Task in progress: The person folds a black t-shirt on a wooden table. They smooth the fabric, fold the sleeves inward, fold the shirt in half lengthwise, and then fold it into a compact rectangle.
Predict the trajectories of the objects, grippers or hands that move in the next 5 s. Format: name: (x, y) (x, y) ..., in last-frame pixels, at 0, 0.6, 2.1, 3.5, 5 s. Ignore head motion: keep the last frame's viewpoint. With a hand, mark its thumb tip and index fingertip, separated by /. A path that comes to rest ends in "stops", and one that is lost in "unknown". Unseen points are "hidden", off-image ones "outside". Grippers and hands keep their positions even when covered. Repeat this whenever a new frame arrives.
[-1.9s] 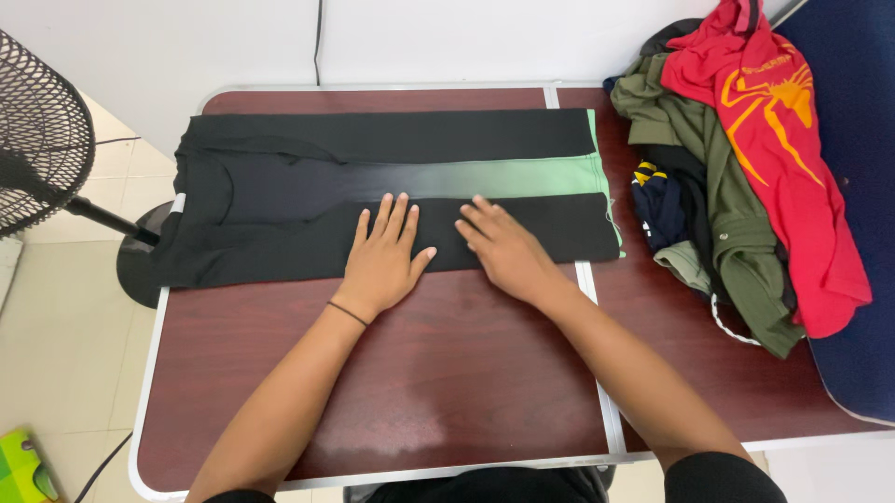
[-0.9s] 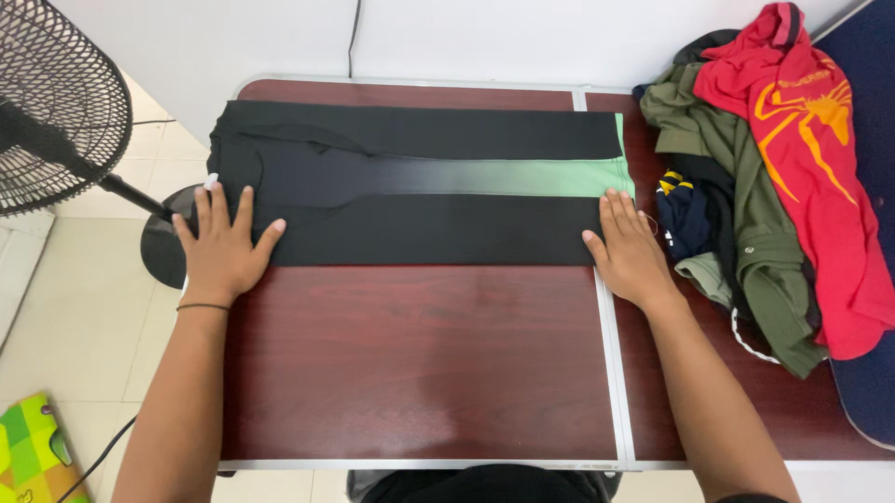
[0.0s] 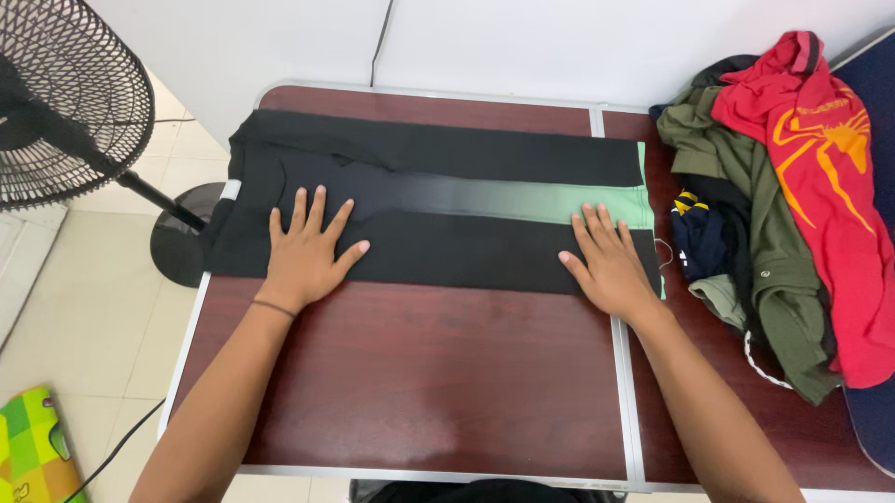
black t-shirt with green gradient: (436, 205) (439, 219) (438, 216) (431, 202) (372, 197)
left hand: (364, 247)/(348, 201) (341, 195)/(344, 169) (459, 175)/(459, 142) (405, 213)/(386, 167) (525, 314)/(508, 273)
right hand: (565, 255)/(577, 215) (624, 211)/(610, 186) (507, 173)/(503, 146) (512, 240)/(520, 189) (526, 192)/(526, 174)

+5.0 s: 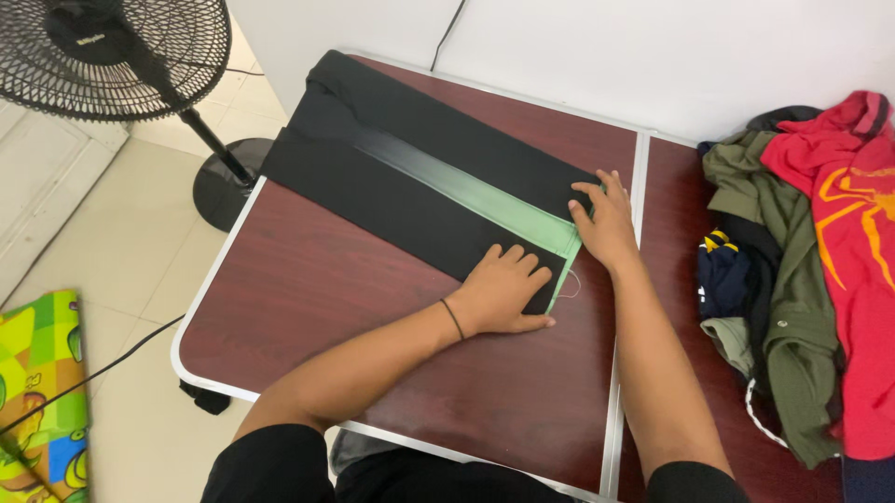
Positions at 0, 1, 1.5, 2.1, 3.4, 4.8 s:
black t-shirt with green gradient: (420, 179) (452, 175) (453, 178) (404, 169) (459, 199) (495, 227)
left hand: (549, 322)/(539, 279) (568, 287)/(574, 275) (550, 258)/(568, 245) (402, 213)/(427, 174) (436, 228)/(439, 213) (435, 194)/(403, 197)
right hand: (571, 205)/(574, 187) (630, 193)/(643, 185) (649, 177)/(656, 160) (510, 116)/(509, 101) (546, 203)/(549, 179) (541, 236)/(563, 216)

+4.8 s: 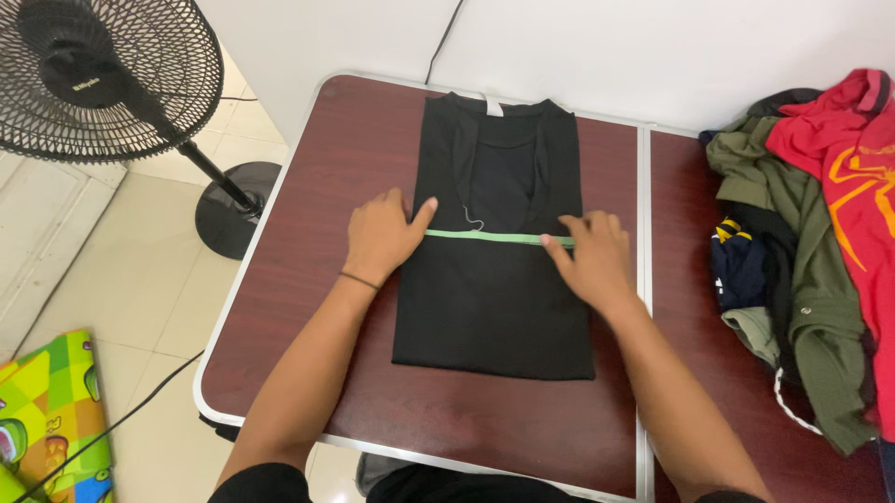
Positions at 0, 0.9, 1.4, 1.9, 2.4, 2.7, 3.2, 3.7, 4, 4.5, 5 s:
black t-shirt with green gradient: (496, 235) (503, 231) (503, 234) (508, 234) (509, 231) (506, 232) (512, 212) (513, 204) stops
left hand: (435, 207)/(403, 213) (427, 224)/(430, 205) (428, 226)/(423, 211) (429, 231)/(424, 205) (493, 288)/(472, 236) (494, 292)/(475, 239) (501, 267)/(484, 216) (496, 278)/(487, 228) (478, 292)/(472, 240) (476, 286)/(472, 235) (491, 295)/(487, 241)
right hand: (544, 241)/(564, 219) (577, 237)/(573, 229) (579, 236)/(585, 225) (581, 258)/(612, 219) (589, 264)/(601, 233) (566, 265)/(570, 244) (531, 251)/(539, 218) (516, 267)/(523, 231) (532, 280)/(544, 239) (525, 279)/(534, 234) (513, 290)/(522, 248)

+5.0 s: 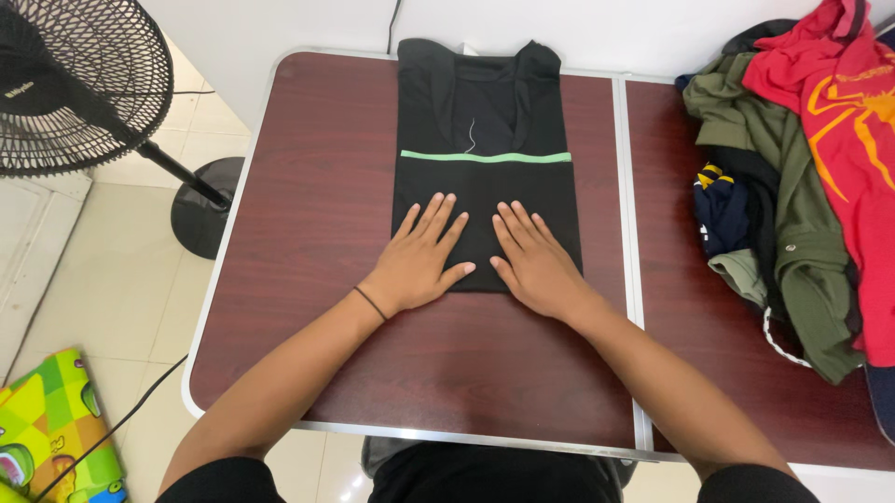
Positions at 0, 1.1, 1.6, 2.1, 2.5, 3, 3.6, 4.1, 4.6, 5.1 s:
black t-shirt with green gradient: (484, 170) (484, 170) (484, 170) (486, 169) (488, 192) (490, 184) (491, 178) (488, 182) (482, 186) (482, 190)
left hand: (471, 266)/(461, 212) (459, 278)/(451, 213) (376, 232)/(404, 232) (397, 255)/(415, 248) (398, 249)/(408, 236) (394, 143)/(395, 143) (409, 127)/(399, 132) (416, 163)/(380, 127) (406, 203)/(398, 166) (408, 211)/(405, 194)
right hand: (493, 259)/(498, 215) (527, 263)/(537, 216) (600, 257)/(558, 239) (588, 253)/(560, 240) (610, 245)/(597, 230) (591, 131)/(568, 135) (568, 127)/(567, 135) (570, 160)/(595, 126) (569, 197)/(578, 151) (569, 196)/(568, 165)

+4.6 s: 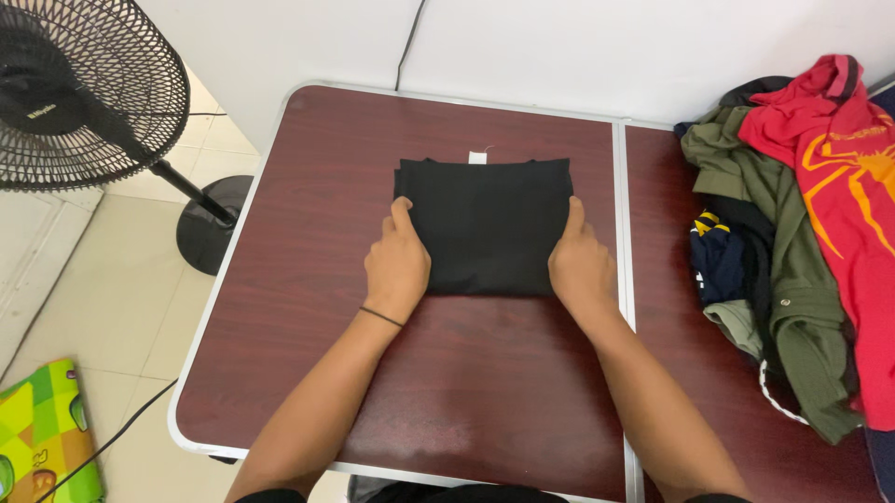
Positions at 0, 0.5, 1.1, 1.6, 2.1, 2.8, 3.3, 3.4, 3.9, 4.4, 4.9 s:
black t-shirt with green gradient: (485, 228) (484, 231) (484, 231) (484, 231) (484, 231) (485, 232) (484, 261) stops
left hand: (408, 239)/(404, 203) (410, 247)/(408, 230) (472, 259)/(456, 219) (439, 244)/(412, 206) (468, 264)/(433, 216) (462, 263)/(432, 216) (448, 247)/(435, 236) (452, 236)/(446, 212) (463, 220)/(434, 184) (408, 197)/(389, 186) (399, 196)/(389, 177)
right hand: (571, 242)/(581, 199) (570, 242)/(571, 212) (503, 259)/(517, 221) (553, 237)/(575, 208) (520, 250)/(551, 215) (513, 253)/(535, 216) (518, 259)/(533, 242) (519, 240)/(529, 213) (508, 214)/(526, 183) (556, 200)/(574, 186) (560, 200)/(576, 182)

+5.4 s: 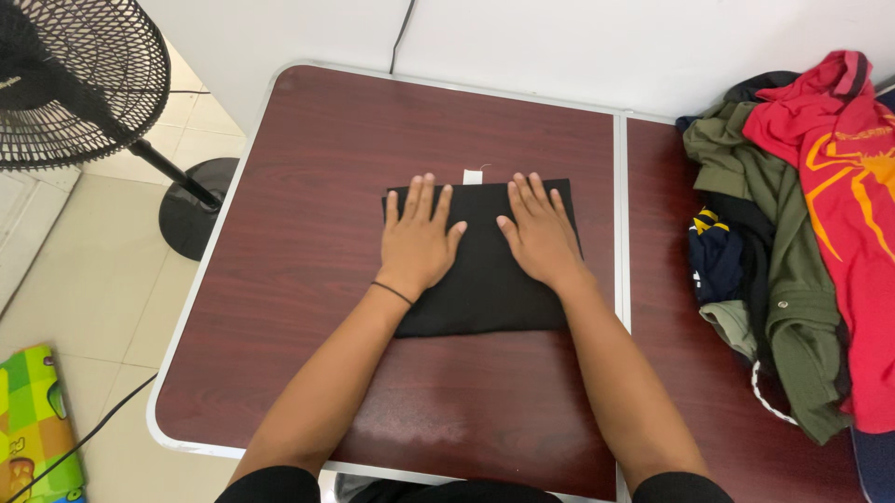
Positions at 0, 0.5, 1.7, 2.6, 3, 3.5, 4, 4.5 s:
black t-shirt with green gradient: (481, 257) (481, 257) (487, 218) (485, 226) (485, 226) (485, 226) (487, 223) (485, 216)
left hand: (461, 225)/(446, 184) (464, 240)/(443, 196) (469, 252)/(451, 208) (472, 280)/(453, 226) (435, 301)/(416, 244) (444, 241)/(417, 199) (406, 154)/(396, 153) (398, 147)/(391, 146)
right hand: (502, 218)/(514, 183) (511, 219)/(528, 184) (499, 246)/(517, 205) (497, 281)/(508, 234) (550, 277)/(568, 231) (526, 253)/(539, 219) (566, 157)/(575, 155) (570, 150)/(578, 151)

